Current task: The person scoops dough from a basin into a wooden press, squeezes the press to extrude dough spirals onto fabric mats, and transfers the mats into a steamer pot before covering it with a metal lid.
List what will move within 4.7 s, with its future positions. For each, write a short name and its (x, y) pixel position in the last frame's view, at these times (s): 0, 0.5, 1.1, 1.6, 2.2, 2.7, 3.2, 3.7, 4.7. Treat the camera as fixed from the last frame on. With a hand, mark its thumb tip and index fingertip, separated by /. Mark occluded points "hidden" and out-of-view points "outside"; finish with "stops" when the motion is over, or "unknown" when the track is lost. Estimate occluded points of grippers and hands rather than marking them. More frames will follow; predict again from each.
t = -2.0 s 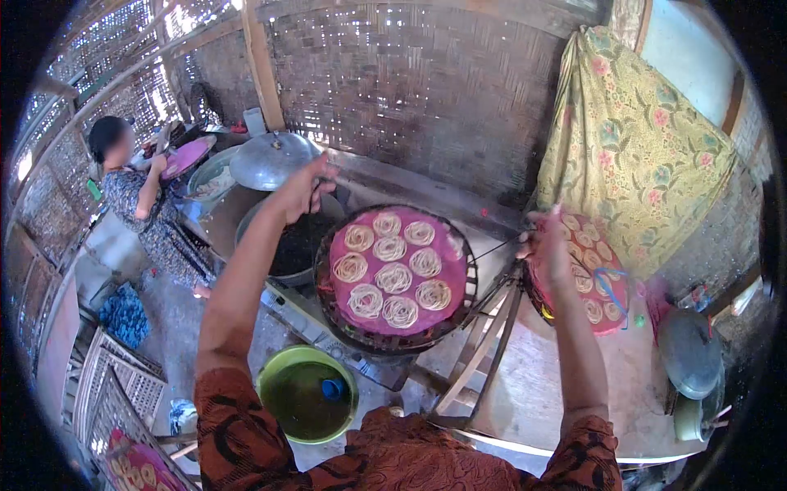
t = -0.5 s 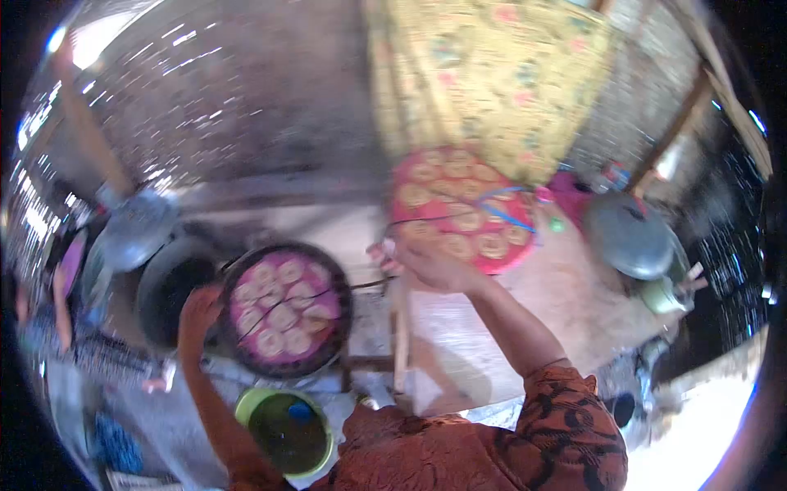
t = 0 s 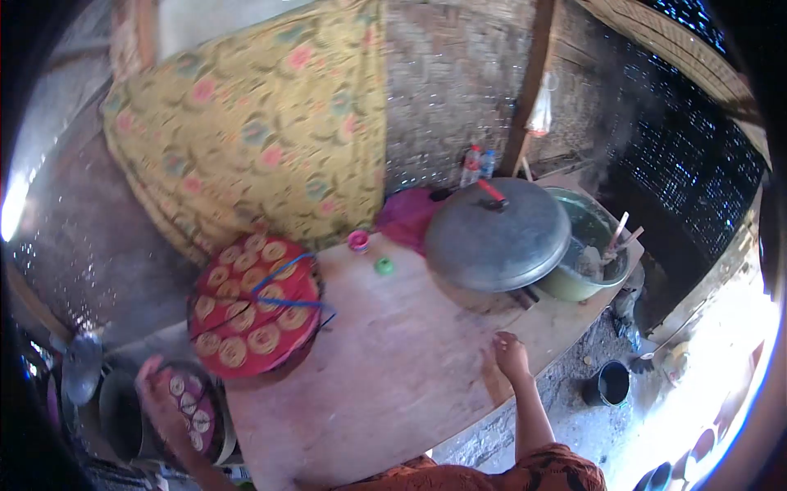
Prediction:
large metal lid with red handle: (497, 234) (504, 238) (498, 189) (162, 306) (130, 410) (165, 421) (177, 416) stops
left hand: (159, 380)/(151, 361) (486, 176)/(490, 181) (486, 116)/(487, 135) (68, 222)/(80, 242) (98, 384)/(106, 392) (140, 392)/(147, 400) (152, 392)/(159, 398) stops
right hand: (499, 338)/(498, 337) (545, 331)/(545, 332) (540, 336)/(543, 335) (577, 360)/(576, 355) (519, 475)/(517, 479) outside outside outside outside

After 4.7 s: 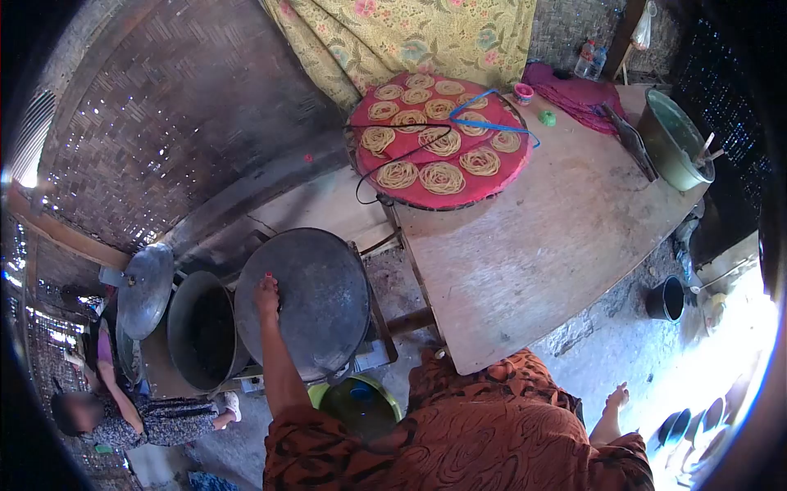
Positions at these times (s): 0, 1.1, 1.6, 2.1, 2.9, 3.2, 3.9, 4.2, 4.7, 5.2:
large metal lid with red handle: (303, 303) (324, 301) stops
wooden press half with brass barrel: (630, 145) (630, 145) (630, 145) (630, 149) (646, 173) (646, 170) (655, 166) (666, 180) (685, 215) (673, 195)
wooden press half with plunger: (635, 140) (635, 140) (635, 140) (630, 143) (652, 182) (652, 181) (656, 170) (666, 185) (683, 220) (672, 198)
round pink mat with printed lettering: (575, 98) (575, 98) (575, 98) (584, 95) (622, 49) (564, 78) (606, 197) (591, 203) (595, 213) (609, 211)
plain dark pink round mat: hidden hidden hidden hidden (593, 111) (593, 111) (593, 111) (597, 112) (616, 112) (613, 115)
left hand: (268, 275)/(275, 283) (273, 322)/(251, 322) (626, 154)/(621, 151) (613, 116)/(612, 111) (642, 55)/(640, 56) (604, 117)/(598, 111) (651, 178)/(642, 170) (614, 152)/(602, 137) (617, 173)/(605, 153) (617, 157)/(610, 145)
right hand: (626, 380)/(618, 385) (607, 376)/(605, 380) (692, 209)/(693, 205) (655, 171)/(661, 160) (673, 196)/(674, 176) (675, 199)/(676, 177) (671, 195)/(675, 174) (676, 212)/(686, 192) (685, 247)/(698, 230) (680, 224)/(688, 207)

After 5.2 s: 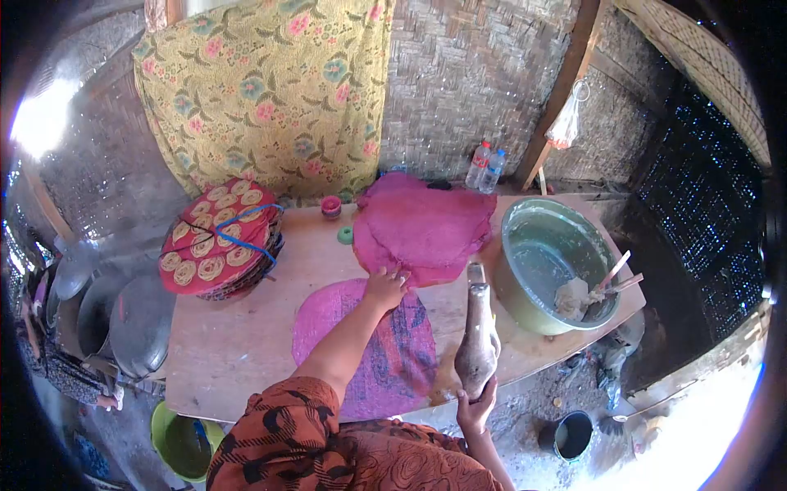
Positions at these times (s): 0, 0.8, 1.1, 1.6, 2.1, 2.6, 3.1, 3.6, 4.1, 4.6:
wooden press half with brass barrel: (483, 347) (410, 331) (392, 334) (391, 295) (334, 367) (317, 381) (320, 378) (302, 372) (383, 392) (452, 328)
wooden press half with plunger: (476, 351) (405, 339) (390, 349) (413, 297) (337, 352) (318, 365) (320, 364) (305, 357) (367, 371) (490, 279)
plain dark pink round mat: (421, 236) (428, 231) (431, 222) (423, 225) stops
left hand: (404, 288)/(404, 273) (405, 276)/(407, 260) (407, 255)/(408, 242) (351, 209)/(403, 217) (259, 301)/(281, 314) (240, 315)/(261, 326) (245, 319)/(263, 331) (204, 310)/(234, 316) (390, 406)/(396, 405) (455, 354)/(457, 338)
right hand: (460, 391)/(491, 370) (402, 382)/(423, 354) (397, 391)/(414, 360) (429, 362)/(422, 354) (380, 350)/(388, 382) (367, 355)/(392, 390) (376, 359)/(397, 386) (360, 353)/(374, 381) (407, 339)/(422, 338) (458, 264)/(454, 215)

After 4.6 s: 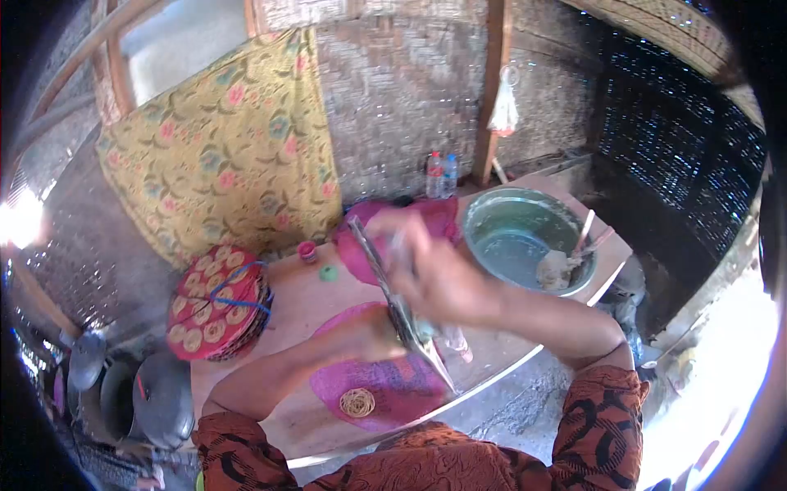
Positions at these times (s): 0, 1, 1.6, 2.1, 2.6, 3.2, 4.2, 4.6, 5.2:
wooden press half with brass barrel: (406, 322) (497, 169) (477, 156) (487, 147) (567, 162) (551, 174) (530, 152) (546, 171) (518, 145)
wooden press half with plunger: (412, 276) (535, 197) (529, 195) (539, 190) (528, 183) (512, 174) (528, 196) (508, 199) (528, 228)
wooden-handled dough spatula: (594, 244) (592, 246) (585, 219) (580, 242) (609, 197) (622, 182) (605, 179) (578, 169) (588, 230)
left hand: (427, 346)/(427, 332) (506, 171)/(502, 166) (485, 157)/(484, 163) (498, 147)/(496, 150) (573, 160)/(569, 144) (560, 176)/(554, 162) (542, 159)/(537, 147) (557, 165)/(544, 156) (524, 141)/(517, 133)
right hand: (395, 272)/(382, 235) (582, 254)/(581, 247) (601, 224)/(594, 218) (599, 244)/(592, 238) (625, 211)/(618, 203) (644, 197)/(638, 182) (626, 205)/(622, 190) (597, 205)/(594, 184) (601, 226)/(594, 215)

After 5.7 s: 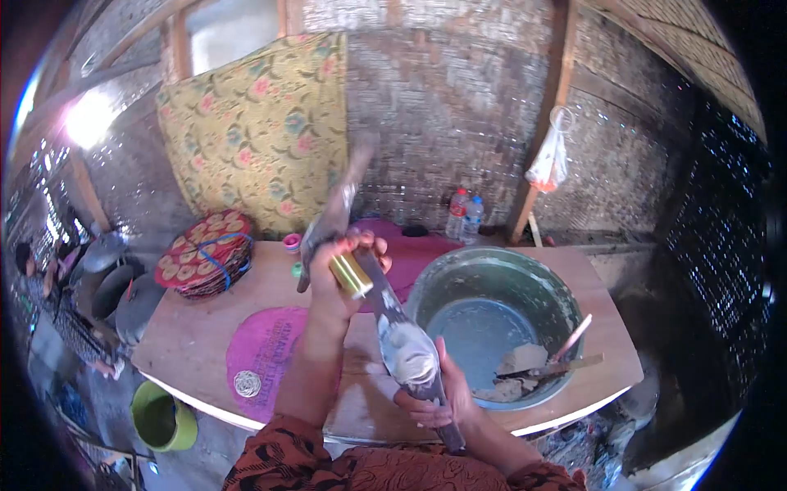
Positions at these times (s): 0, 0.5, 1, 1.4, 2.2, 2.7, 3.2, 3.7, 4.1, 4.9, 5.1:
wooden press half with brass barrel: (332, 233) (245, 340) (218, 344) (191, 320) (197, 317) (198, 320) (199, 315) (221, 297) (220, 294) (236, 288) (257, 291)
wooden press half with plunger: (408, 352) (277, 304) (224, 320) (204, 294) (204, 299) (205, 304) (206, 304) (226, 284) (226, 281) (243, 276) (263, 280)
left hand: (347, 239)/(353, 241) (263, 361)/(266, 339) (241, 372)/(246, 357) (161, 240)/(186, 235) (167, 271)/(178, 272) (169, 277)/(177, 278) (168, 267)/(175, 273) (189, 259)/(195, 262) (188, 253)/(193, 257) (208, 241)/(213, 248) (228, 253)/(233, 258)
right hand: (449, 336)/(398, 375) (275, 345)/(297, 294) (220, 349)/(245, 325) (247, 320)/(228, 357) (220, 313)/(231, 335) (221, 319)/(234, 343) (229, 318)/(237, 341) (242, 292)/(255, 316) (246, 292)/(258, 314) (265, 283)/(269, 309) (280, 282)/(288, 310)

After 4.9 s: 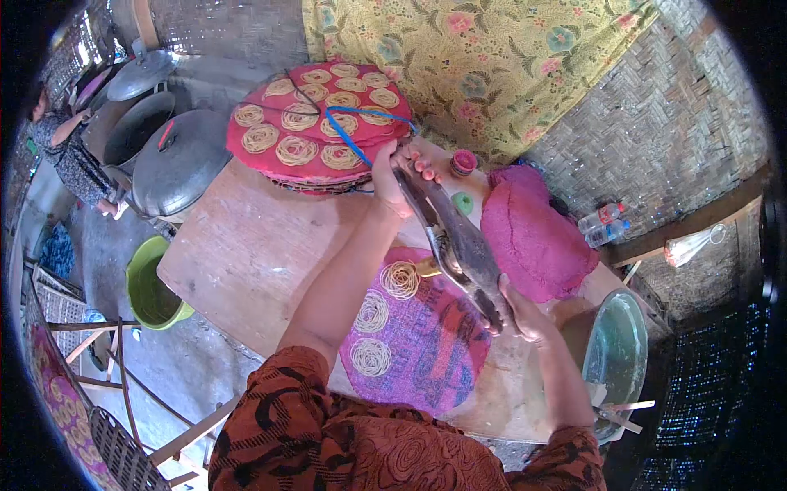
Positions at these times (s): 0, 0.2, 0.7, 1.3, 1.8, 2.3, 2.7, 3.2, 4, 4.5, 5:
wooden press half with brass barrel: (444, 258) (458, 261) (471, 257) (469, 252) (496, 281) (502, 279) (497, 285) (474, 322) (519, 413) (587, 364) (634, 332)
wooden press half with plunger: (469, 247) (477, 250) (488, 246) (482, 248) (509, 272) (515, 274) (509, 280) (510, 307) (573, 481) (669, 399) (610, 358)
wooden-handled dough spatula: (620, 421) (620, 421) (620, 421) (620, 421) (620, 421) (620, 421) (620, 421) (620, 421) (620, 421) (620, 421) (604, 415)
left hand: (397, 139)/(409, 159) (405, 161)/(418, 176) (414, 147)/(424, 165) (435, 146)/(436, 168) (460, 181)/(462, 195) (467, 176)/(467, 191) (465, 194)/(463, 209) (495, 356)/(507, 319) (504, 427)/(504, 413) (599, 381)/(609, 356) (632, 348)/(635, 325)
right hand: (505, 279)/(480, 304) (511, 274)/(496, 307) (523, 271)/(513, 304) (506, 278)/(493, 301) (541, 291)/(526, 323) (545, 296)/(534, 331) (533, 304)/(526, 333) (570, 332)/(549, 356) (552, 477)/(576, 469) (697, 426)/(695, 423) (610, 420)/(612, 417)

